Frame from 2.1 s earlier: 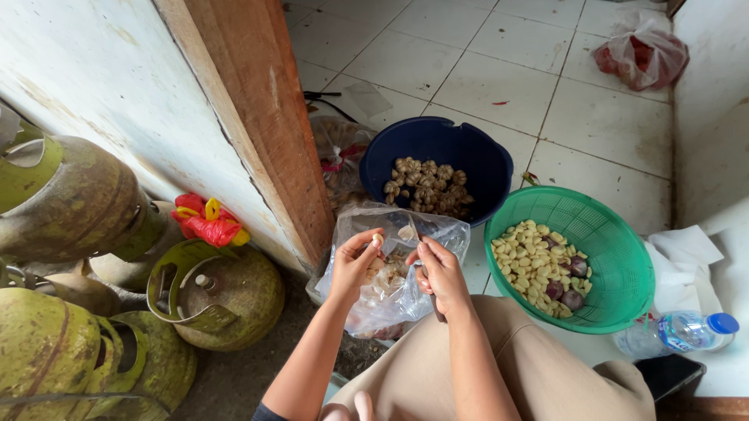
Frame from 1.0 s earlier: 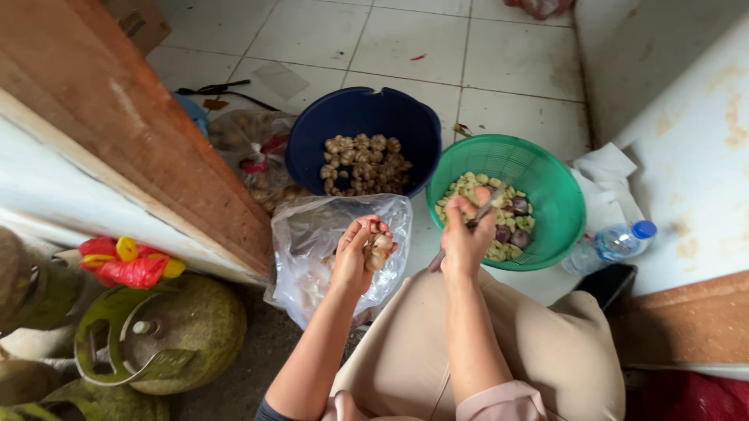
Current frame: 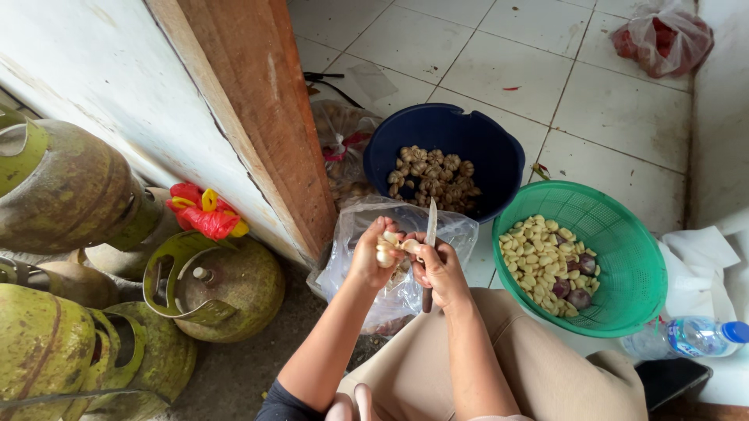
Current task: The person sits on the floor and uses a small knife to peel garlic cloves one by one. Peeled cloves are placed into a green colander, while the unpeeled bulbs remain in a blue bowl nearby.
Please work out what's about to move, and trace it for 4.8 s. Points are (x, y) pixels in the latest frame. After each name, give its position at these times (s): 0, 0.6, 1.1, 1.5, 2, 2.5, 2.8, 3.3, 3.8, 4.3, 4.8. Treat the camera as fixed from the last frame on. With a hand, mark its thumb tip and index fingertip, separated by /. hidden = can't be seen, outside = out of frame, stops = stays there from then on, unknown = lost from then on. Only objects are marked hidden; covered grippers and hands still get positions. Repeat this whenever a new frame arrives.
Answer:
small knife: (429, 251) (424, 250) (404, 251) (407, 248) (415, 258) (431, 253) (433, 269) (412, 267) stops
partial garlic bulb: (387, 250) (378, 243) hidden hidden hidden hidden (376, 256) (369, 250) (375, 248) stops
garlic clove: (407, 244) (398, 233) (389, 235) (395, 239) (398, 245) (403, 248) (391, 249) (388, 240) (396, 237) stops
left hand: (379, 218)/(387, 224) (399, 234)/(402, 227) (386, 236)/(386, 240) (391, 239)/(392, 242) (391, 236)/(402, 237) (402, 251)/(405, 243) (393, 253)/(398, 238) (389, 246)/(387, 229) (397, 242)/(394, 234) (399, 239)/(398, 229) (389, 236)/(392, 225)
right hand: (416, 245)/(408, 245) (413, 236)/(411, 229) (397, 250)/(392, 232) (401, 247)/(398, 246) (414, 250)/(414, 256) (434, 238)/(431, 248) (428, 243)/(421, 240) (406, 255)/(400, 239) (405, 252)/(396, 241) (408, 251)/(400, 235) (416, 250)/(404, 235)

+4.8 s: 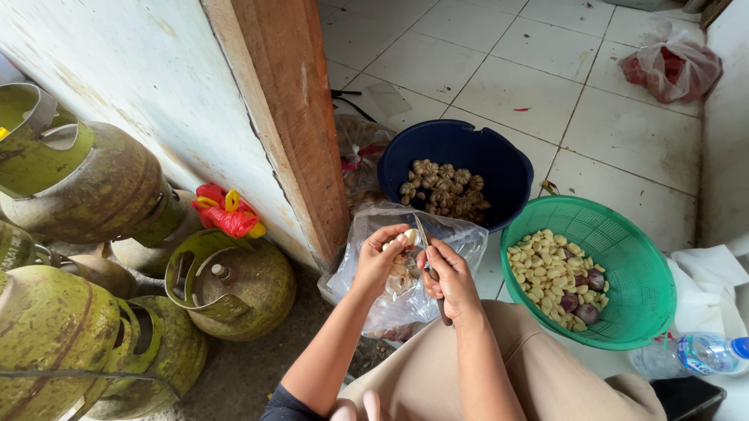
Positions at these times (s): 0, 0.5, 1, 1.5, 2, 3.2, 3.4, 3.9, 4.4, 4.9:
small knife: (431, 264) (427, 267) (425, 266) (425, 268) (441, 261) (542, 267) (531, 265) (480, 254) (474, 247) (430, 264)
partial garlic bulb: (390, 246) hidden hidden hidden (382, 264) (422, 281) (425, 278) (391, 295) (397, 258) (407, 261)
garlic clove: (408, 236) (407, 238) (406, 239) (404, 241) (386, 238) (531, 238) hidden hidden hidden hidden
left hand: (404, 237)/(407, 228) (398, 236)/(405, 229) (401, 239)/(406, 230) (397, 238)/(407, 234) (380, 231)/(393, 230) (421, 237)/(443, 239) (398, 228)/(448, 229) (353, 229)/(439, 237) (348, 215)/(408, 204) (403, 229)/(411, 221)
right hand: (431, 250)/(419, 236) (429, 251)/(413, 241) (425, 253)/(415, 235) (425, 252)/(411, 246) (441, 243)/(430, 235) (522, 248)/(539, 238) (513, 246)/(522, 235) (459, 250)/(459, 250) (446, 243)/(451, 243) (410, 257)/(409, 251)

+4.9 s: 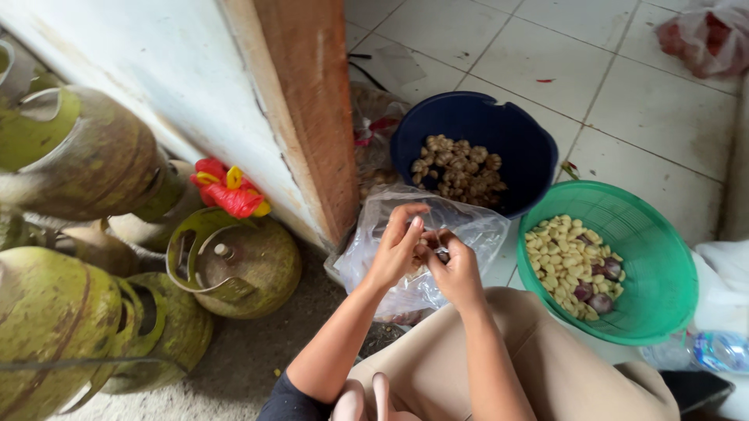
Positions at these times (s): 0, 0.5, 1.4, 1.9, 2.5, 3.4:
small knife: (444, 255) (466, 251) (437, 248) (436, 246) (437, 256) (440, 260)
garlic clove: hidden (425, 235) (416, 227) (419, 230) (420, 235) (400, 229)
left hand: (417, 218)/(425, 208) (422, 237)/(429, 223) (415, 223)/(410, 225) (416, 224)/(414, 232) (414, 222)/(417, 235) (403, 232)/(410, 222)
right hand: (423, 247)/(422, 240) (453, 236)/(443, 241) (431, 249)/(429, 221) (430, 243)/(427, 236) (438, 245)/(434, 246) (432, 240)/(422, 237)

